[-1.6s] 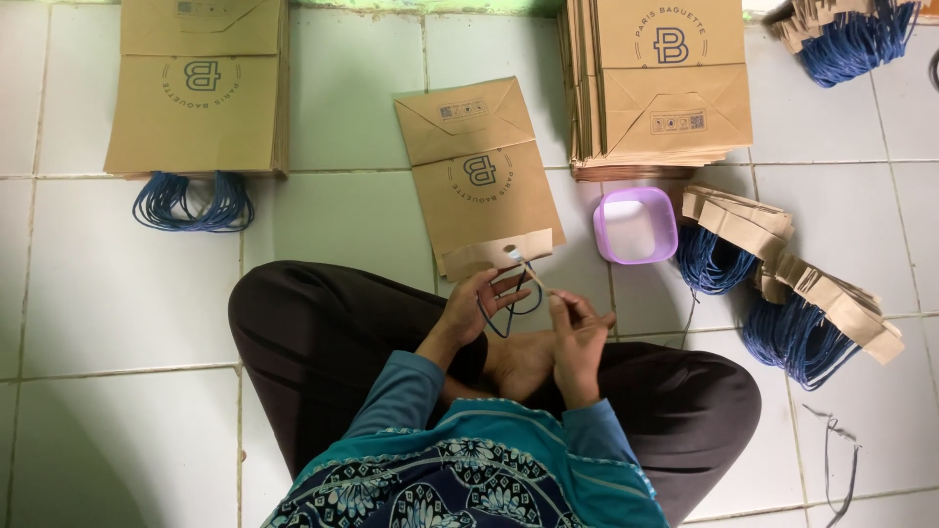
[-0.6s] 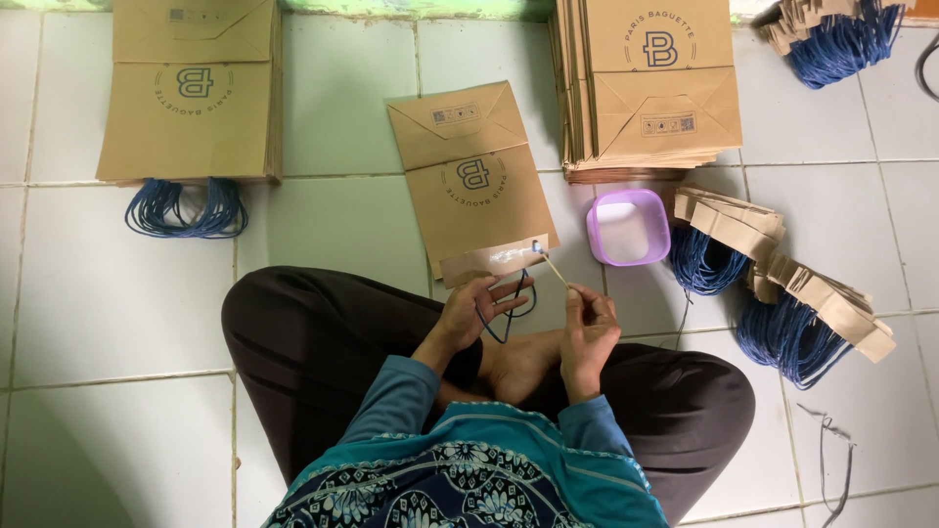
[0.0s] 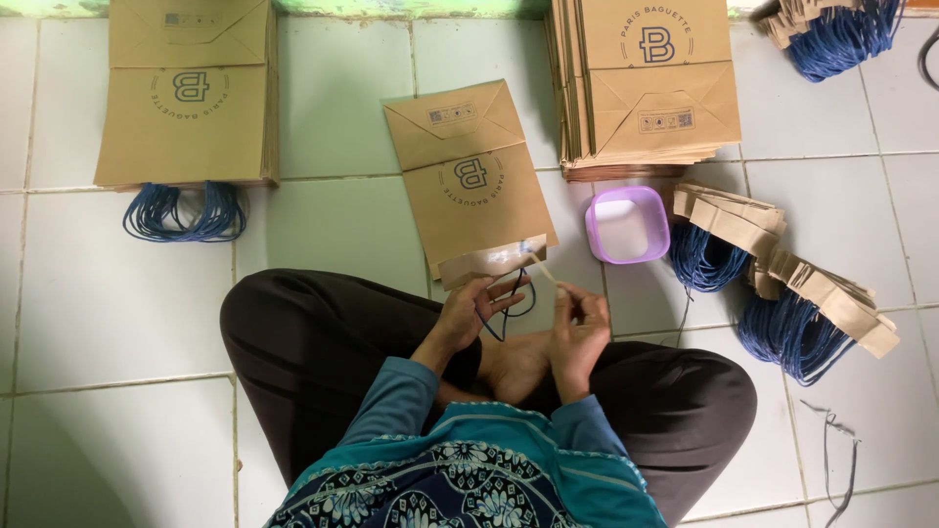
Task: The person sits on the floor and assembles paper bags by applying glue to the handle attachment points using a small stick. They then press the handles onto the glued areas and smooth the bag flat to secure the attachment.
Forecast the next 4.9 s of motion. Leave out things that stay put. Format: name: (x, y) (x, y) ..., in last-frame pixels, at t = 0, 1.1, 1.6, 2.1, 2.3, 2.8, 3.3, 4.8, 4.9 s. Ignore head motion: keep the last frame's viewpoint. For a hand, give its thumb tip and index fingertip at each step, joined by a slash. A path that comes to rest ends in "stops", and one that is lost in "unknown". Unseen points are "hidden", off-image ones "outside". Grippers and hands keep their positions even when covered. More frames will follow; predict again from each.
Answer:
small wooden glue stick: (544, 270) (590, 259) (525, 274) (507, 281) (526, 276) (501, 286) (534, 275) stops
right hand: (562, 294)/(560, 287) (602, 291)/(599, 289) (539, 291)/(542, 286) (536, 301)/(537, 296) (536, 298)/(538, 293) (518, 312)/(517, 302) (543, 302)/(543, 294) (554, 304)/(555, 294) (554, 303)/(556, 294)

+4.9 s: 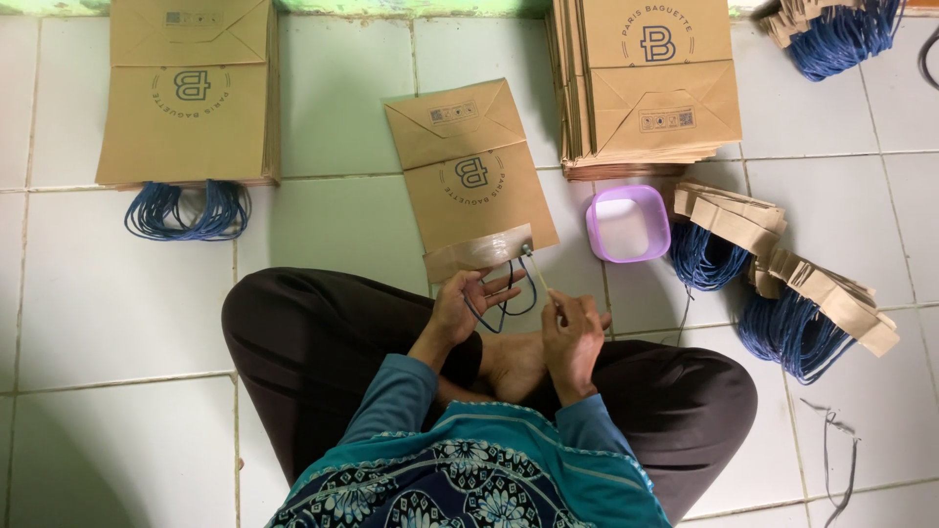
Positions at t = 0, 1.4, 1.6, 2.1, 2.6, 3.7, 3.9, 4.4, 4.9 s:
blue cord handle with paper strip: (478, 252) (486, 255) stops
small wooden glue stick: (538, 274) (502, 278) (524, 273) (512, 275) (501, 280) (477, 279) (475, 276) (497, 277) (478, 276)
left hand: (479, 275)/(502, 249) (482, 276)/(505, 251) (489, 291)/(508, 256) (496, 285)/(506, 256) (498, 277)/(507, 259) (492, 273)/(502, 266) (496, 274)/(504, 269) (491, 271)/(498, 256) (493, 273)/(503, 265)
right hand: (553, 301)/(555, 291) (522, 306)/(521, 295) (540, 302)/(540, 293) (529, 303)/(528, 296) (518, 304)/(513, 296) (502, 302)/(499, 294) (498, 301)/(494, 293) (518, 301)/(514, 295) (501, 299)/(497, 294)

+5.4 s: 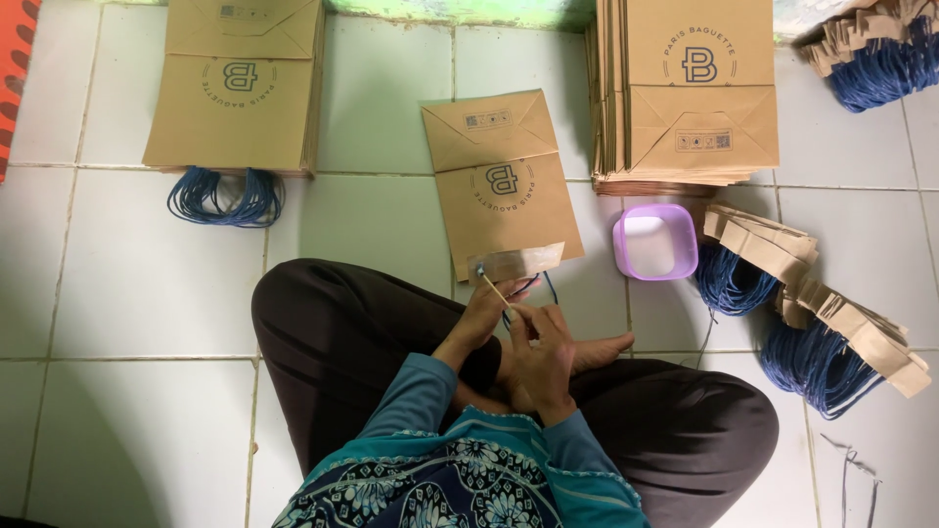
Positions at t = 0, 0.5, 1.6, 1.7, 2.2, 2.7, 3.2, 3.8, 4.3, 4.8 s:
small wooden glue stick: (496, 290) (648, 262) (652, 259) (563, 284) (533, 284) (506, 290) (486, 293) (486, 290) (520, 283) (516, 287)
left hand: (519, 279)/(533, 279) (509, 284)/(518, 264) (520, 299)/(531, 265) (519, 299)/(531, 266) (518, 297)/(531, 261) (519, 294)/(526, 259) (521, 294)/(529, 264) (520, 292)/(523, 285) (517, 287)/(524, 266) (515, 290)/(525, 263)
right hand: (516, 311)/(514, 305) (661, 279)/(665, 277) (673, 288)/(675, 284) (593, 301)/(593, 302) (556, 302)/(553, 299) (531, 305)/(529, 300) (509, 312)/(506, 306) (507, 305)/(504, 301) (545, 302)/(545, 299) (542, 308)/(538, 303)

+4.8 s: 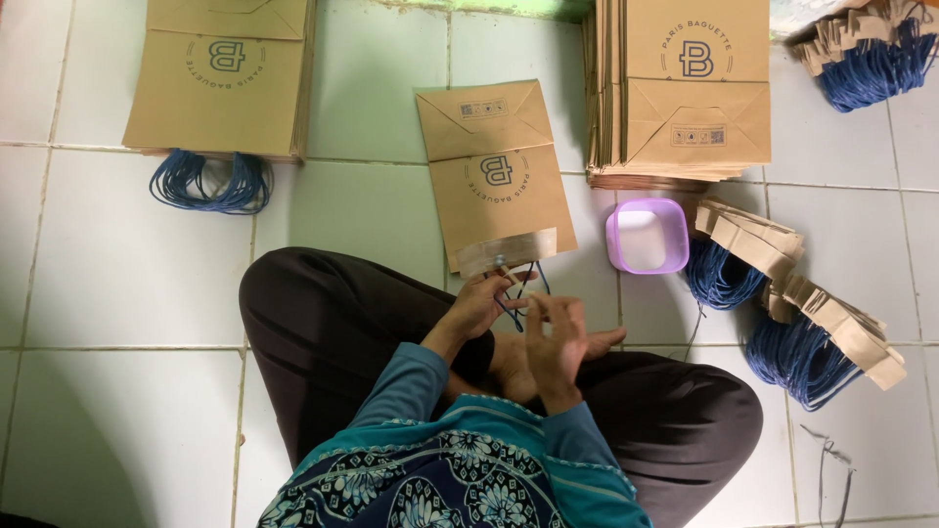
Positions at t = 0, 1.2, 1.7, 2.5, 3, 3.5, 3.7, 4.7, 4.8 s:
blue cord handle with paper strip: (508, 252) (505, 253) (499, 250) (549, 251) (529, 246) (535, 253) (534, 249) (552, 247) (558, 249)
small wooden glue stick: (514, 279) (503, 272) (664, 252) (652, 265) stops
left hand: (511, 282)/(521, 255) (513, 289)/(522, 264) (510, 283)/(527, 256) (523, 291)/(533, 274) (494, 266)/(502, 270) (505, 270)/(514, 281) (503, 269)/(515, 280) (529, 287)/(538, 288) (523, 281)/(534, 300)
right hand: (538, 301)/(534, 295) (529, 294)/(526, 288) (676, 273)/(675, 271) (568, 275)/(568, 276) (555, 279)/(550, 280) (572, 272)/(557, 284) (565, 274)/(555, 276) (580, 270)/(575, 276) (587, 268)/(583, 273)

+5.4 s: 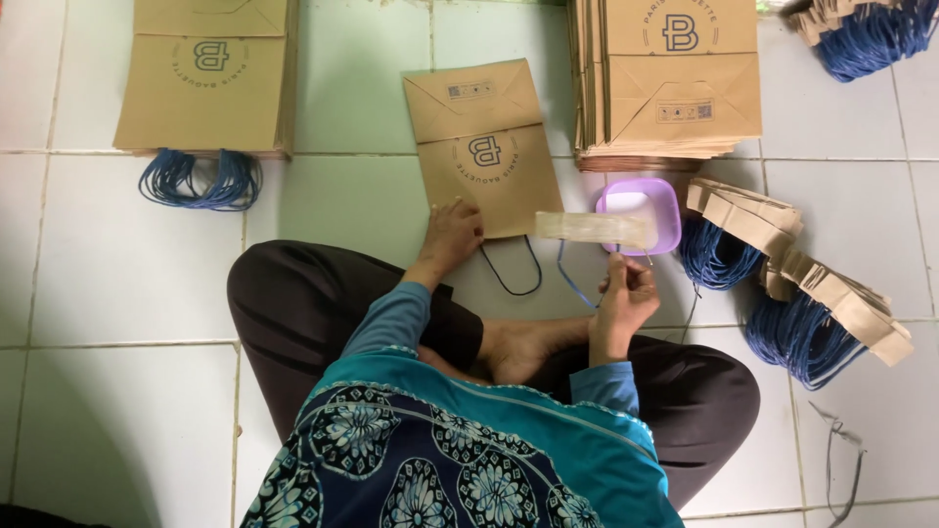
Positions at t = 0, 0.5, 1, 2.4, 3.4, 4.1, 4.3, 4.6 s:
brown paper bag with logo: (483, 151) (486, 148) (483, 149) (485, 152) (503, 167) (503, 159) stops
blue cord handle with paper strip: (591, 229) (510, 240) (513, 230) (510, 236) (501, 216) (502, 217) (503, 230) (501, 230)
left hand: (483, 236)/(482, 225) (483, 222)/(480, 221) (484, 225)/(479, 227) (476, 238)/(481, 228) (462, 217)/(471, 212) (461, 232)/(470, 210) (471, 234)/(478, 222) (467, 241)/(479, 222)
right hand: (618, 255)/(620, 261) (540, 256)/(543, 257) (536, 242)/(537, 245) (534, 232)/(533, 234) (529, 223)/(540, 225) (533, 223)/(531, 221) (538, 234)/(518, 219) (539, 240)/(517, 220)

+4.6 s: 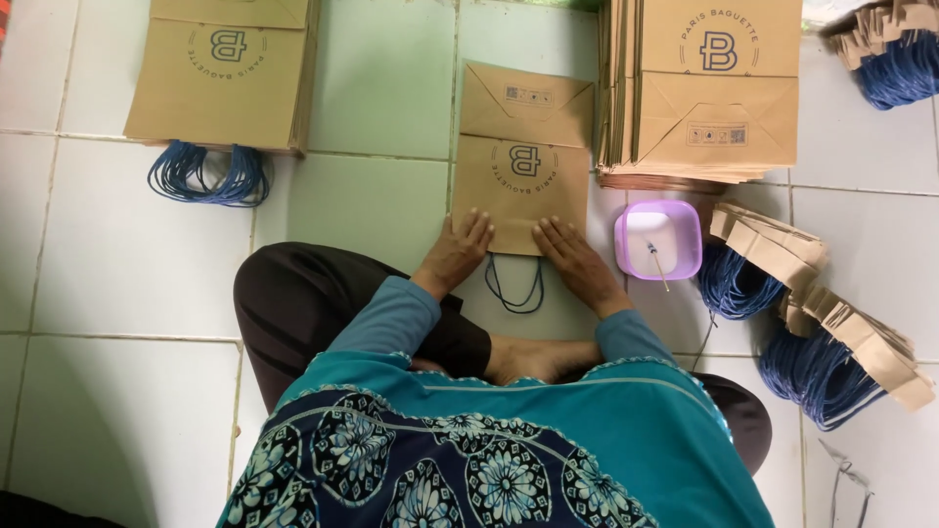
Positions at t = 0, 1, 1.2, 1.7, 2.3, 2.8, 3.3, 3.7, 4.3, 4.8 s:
left hand: (478, 248)/(491, 229) (473, 226)/(482, 219) (475, 225)/(482, 220) (472, 223)/(481, 222) (472, 224)/(478, 224) (481, 231)/(486, 219) (480, 225)/(488, 220) (479, 224)/(485, 223) (478, 225)/(486, 221) (480, 238)/(487, 235)
right hand: (552, 251)/(532, 230) (551, 235)/(553, 236) (550, 232)/(557, 239) (555, 232)/(557, 238) (549, 232)/(559, 239) (549, 231)/(557, 237) (549, 231)/(557, 238) (551, 229)/(556, 236) (554, 229)/(550, 230) (544, 251)/(542, 242)

